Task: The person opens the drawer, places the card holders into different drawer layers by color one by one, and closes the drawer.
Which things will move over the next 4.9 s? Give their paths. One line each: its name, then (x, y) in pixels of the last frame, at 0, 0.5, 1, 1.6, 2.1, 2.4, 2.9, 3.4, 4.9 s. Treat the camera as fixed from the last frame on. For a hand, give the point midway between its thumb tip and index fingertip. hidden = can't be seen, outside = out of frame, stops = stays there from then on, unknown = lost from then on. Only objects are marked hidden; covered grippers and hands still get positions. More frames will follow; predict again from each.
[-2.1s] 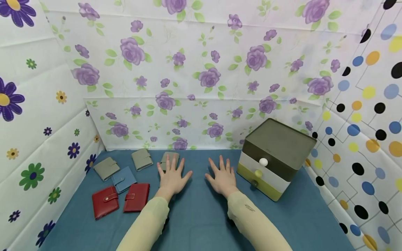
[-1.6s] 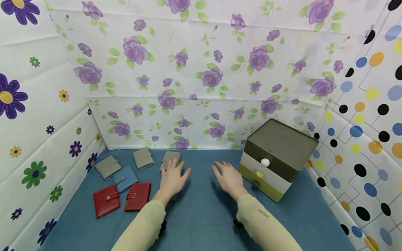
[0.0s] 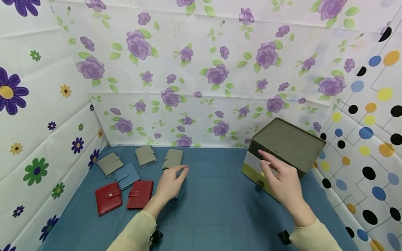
three-drawer storage box: (283, 158) (283, 158) (283, 158) (283, 158) (283, 158) (283, 158) (283, 158) (282, 158) (270, 159)
dark olive drawer with white knob: (274, 160) (274, 160) (274, 160) (274, 160) (274, 160) (274, 160) (274, 160) (274, 161) (266, 165)
right hand: (257, 156) (288, 146) (311, 146) (310, 154) (307, 157) (308, 157) (308, 157) (309, 157) (299, 155)

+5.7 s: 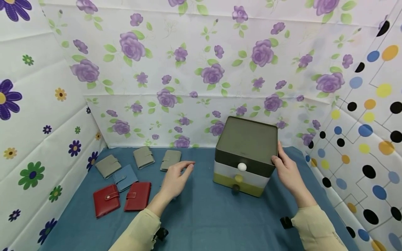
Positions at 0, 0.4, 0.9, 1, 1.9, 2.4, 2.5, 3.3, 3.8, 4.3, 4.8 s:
three-drawer storage box: (245, 155) (235, 153) (227, 151) (226, 151) (222, 149) stops
dark olive drawer with white knob: (243, 163) (234, 161) (227, 159) (226, 159) (223, 158) stops
left hand: (192, 163) (195, 160) (196, 148) (196, 147) (196, 140) (195, 141) (195, 141) (193, 149) (204, 163) (213, 164) (214, 161)
right hand: (272, 146) (261, 142) (251, 138) (249, 137) (245, 136) stops

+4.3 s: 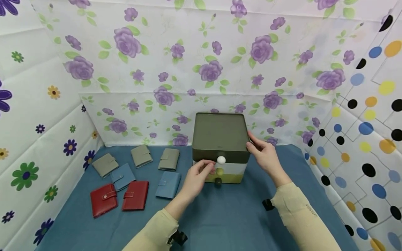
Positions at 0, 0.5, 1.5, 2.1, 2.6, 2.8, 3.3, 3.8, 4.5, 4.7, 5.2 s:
left hand: (212, 163) (212, 160) (220, 159) (221, 158) (222, 158) (222, 158) (222, 158) (222, 158) (222, 159) (222, 160) (222, 164)

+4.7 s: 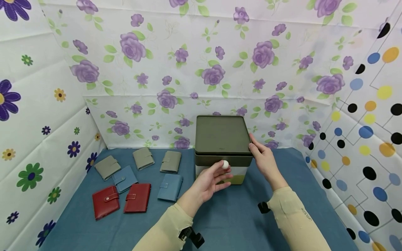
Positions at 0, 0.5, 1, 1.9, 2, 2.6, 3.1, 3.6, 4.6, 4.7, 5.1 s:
dark olive drawer with white knob: (224, 160) (224, 162) (225, 164) (226, 167) stops
left hand: (224, 162) (224, 166) (225, 170) (226, 178) (227, 179) (228, 183) (226, 183) (222, 185) (205, 188) (202, 189) (190, 191)

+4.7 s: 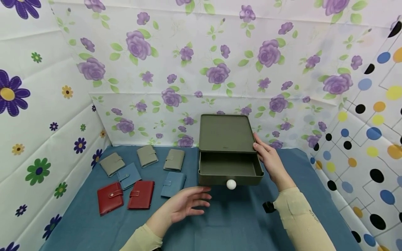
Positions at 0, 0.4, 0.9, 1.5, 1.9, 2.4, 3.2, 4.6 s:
red card holder: (141, 195) (141, 195) (141, 195) (141, 195) (141, 195) (145, 193) (150, 194) (151, 194)
left hand: (205, 188) (193, 189) (173, 186) (150, 183) (140, 189) (144, 193) (149, 193) (149, 194)

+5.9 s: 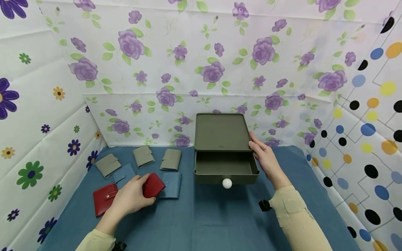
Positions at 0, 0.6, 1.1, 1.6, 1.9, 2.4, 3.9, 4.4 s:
red card holder: (153, 186) (164, 178) (168, 172) (181, 165) (191, 161) (196, 161) (219, 158) (227, 157)
left hand: (152, 185) (164, 176) (168, 171) (181, 164) (190, 161) (195, 160) (217, 159) (225, 159)

